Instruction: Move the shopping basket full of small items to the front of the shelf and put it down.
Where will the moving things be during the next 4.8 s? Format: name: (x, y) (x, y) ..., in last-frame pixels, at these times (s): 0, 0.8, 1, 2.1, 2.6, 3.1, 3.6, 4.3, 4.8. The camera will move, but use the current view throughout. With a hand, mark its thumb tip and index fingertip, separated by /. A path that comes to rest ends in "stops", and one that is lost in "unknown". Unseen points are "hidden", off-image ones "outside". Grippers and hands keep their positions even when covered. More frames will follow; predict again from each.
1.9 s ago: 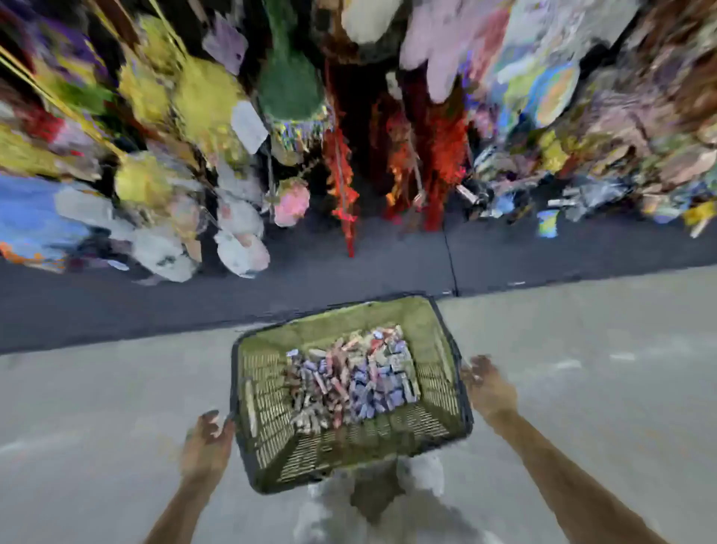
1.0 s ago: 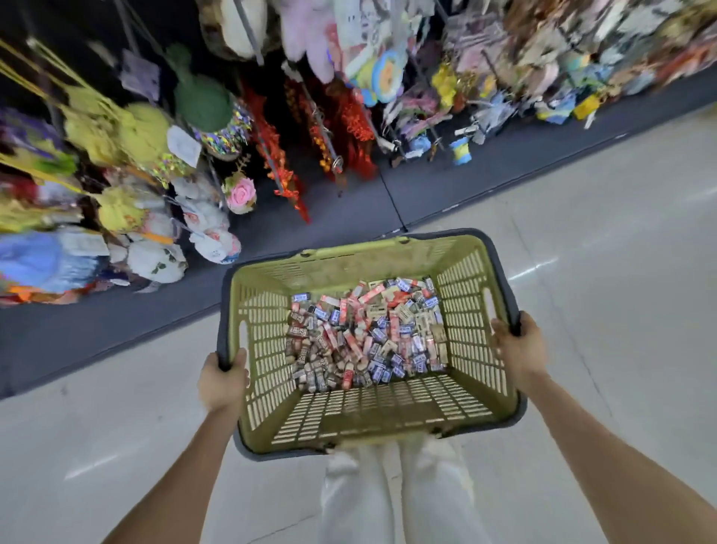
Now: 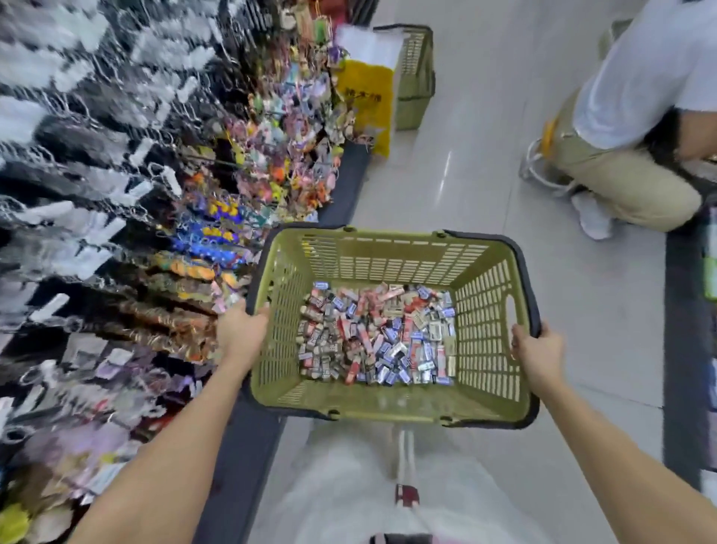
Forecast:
green shopping basket: (390, 328) (439, 51) (471, 7) outside outside outside outside outside outside
left hand: (267, 302)/(259, 312) (357, 9)/(348, 22) outside outside outside outside outside outside outside
right hand: (515, 328)/(516, 330) (536, 81)/(539, 71) (563, 28)/(567, 20) outside outside outside outside outside outside

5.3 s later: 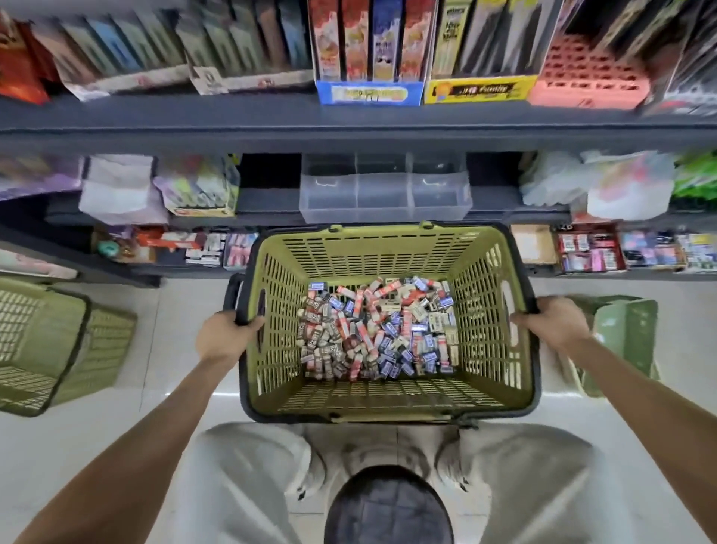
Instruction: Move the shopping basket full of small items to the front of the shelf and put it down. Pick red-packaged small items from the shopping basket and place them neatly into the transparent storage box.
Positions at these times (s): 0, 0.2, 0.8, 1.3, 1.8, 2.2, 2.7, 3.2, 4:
green shopping basket: (388, 325) (382, 328) (384, 335) (381, 342) (379, 322) (377, 318) (387, 331) stops
bunch of red erasers: hidden hidden hidden hidden hidden hidden hidden (373, 292) (352, 296)
left hand: (264, 315)/(251, 331) (272, 316)/(261, 329) (316, 258)/(306, 230) (297, 290)/(283, 258) (338, 246)/(325, 229) (341, 241)/(334, 229) (375, 278)/(352, 276) (376, 297)/(371, 281) (355, 297)/(363, 286)
right hand: (509, 316)/(518, 323) (493, 328)/(509, 335) (462, 258)/(478, 241) (457, 280)/(461, 254) (394, 289)/(393, 288) (383, 293)/(376, 284) (385, 285)/(384, 281) (386, 294)/(388, 292) (378, 305)/(381, 289)

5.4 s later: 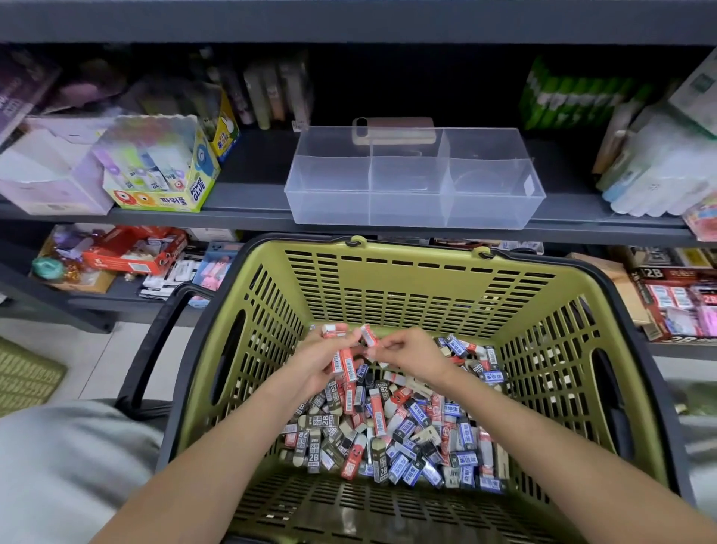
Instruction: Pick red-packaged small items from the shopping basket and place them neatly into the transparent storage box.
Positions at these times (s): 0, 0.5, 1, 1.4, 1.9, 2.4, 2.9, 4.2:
bunch of red erasers: (342, 357) (326, 347) (318, 358) (325, 361) (342, 364) (322, 340) (302, 314) (304, 276)
left hand: (364, 336)/(354, 330) (347, 334)/(337, 322) (344, 340)/(331, 329) (348, 341)/(335, 334) (365, 338)/(358, 332) (345, 312)/(346, 304) (311, 290)/(318, 288) (331, 253)/(342, 247)
right hand: (365, 354)/(368, 359) (383, 398)/(388, 392) (360, 413)/(383, 414) (361, 417)/(380, 415) (337, 363)/(348, 363) (328, 342)/(343, 319) (346, 377)/(342, 364) (309, 246)/(309, 245)

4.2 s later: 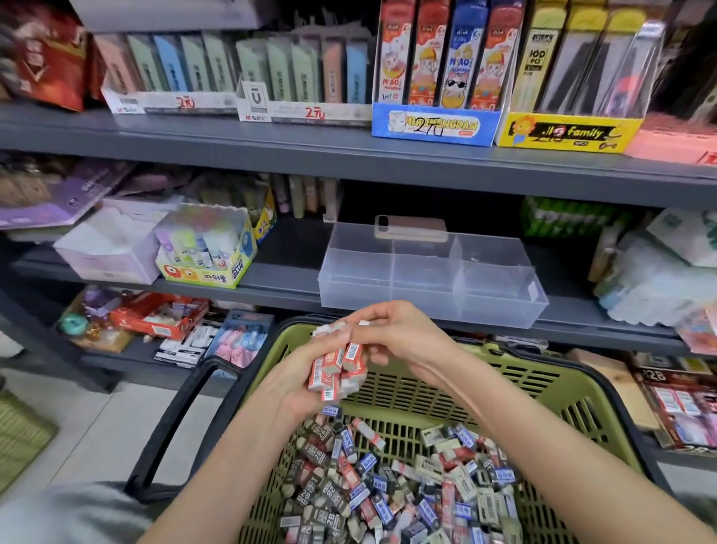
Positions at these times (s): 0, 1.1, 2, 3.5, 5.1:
bunch of red erasers: (337, 363) (314, 301) (315, 294) (318, 271) (314, 278)
red-sleeved eraser: hidden (463, 314) (388, 266) hidden (357, 292)
left hand: (365, 346)/(371, 337) (337, 290)/(336, 285) (331, 276)/(332, 273) (327, 243)/(328, 243) (320, 254)/(331, 253)
right hand: (342, 335)/(341, 333) (455, 301)/(467, 300) (379, 242)/(398, 245) (321, 249)/(325, 252) (375, 273)/(372, 274)

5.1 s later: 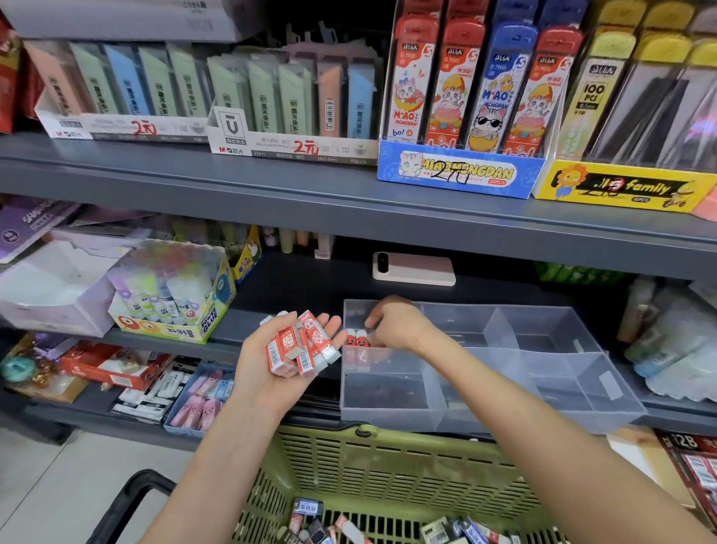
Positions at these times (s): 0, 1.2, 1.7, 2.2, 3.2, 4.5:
bunch of red erasers: (300, 344) (327, 345) (325, 347) (331, 339) (305, 338) (360, 336)
red-sleeved eraser: hidden (459, 329) (433, 336) (429, 341) stops
left hand: (308, 317)/(322, 310) (352, 319)/(352, 313) (348, 320)/(349, 316) (353, 310)/(355, 307) (320, 311)/(326, 298) (378, 316)/(384, 292)
right hand: (374, 329)/(370, 328) (444, 323)/(474, 335) (424, 335)/(450, 342) (427, 308)/(428, 323) (422, 317)/(423, 322) (367, 371)/(370, 324)

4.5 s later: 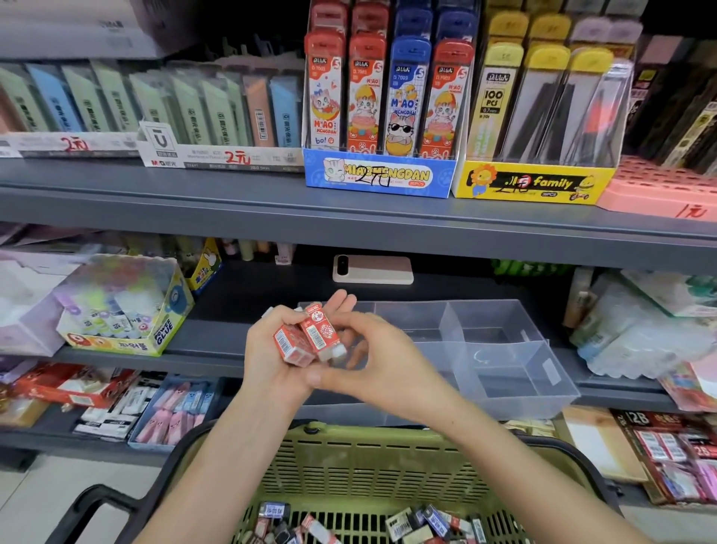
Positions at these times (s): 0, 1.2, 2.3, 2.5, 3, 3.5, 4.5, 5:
bunch of red erasers: (305, 338) (319, 346) (277, 336) (243, 350) (249, 357) (254, 355) (326, 345) (333, 348)
red-sleeved eraser: hidden hidden (345, 314) (342, 335) (330, 341) hidden hidden hidden
red-sleeved eraser: hidden hidden hidden hidden hidden hidden (342, 343) (359, 335)
left hand: (317, 317)/(331, 294) (335, 327)/(337, 316) (295, 310)/(293, 297) (260, 319)/(263, 310) (260, 322)/(274, 318) (261, 317)/(271, 314) (336, 304)/(355, 312) (353, 301)/(374, 303)
right hand: (304, 371)/(309, 326) (402, 324)/(402, 325) (340, 315)/(340, 303) (342, 332)/(351, 335) (345, 335)/(346, 335) (286, 308)/(297, 331) (416, 329)/(424, 322) (351, 337)/(366, 348)

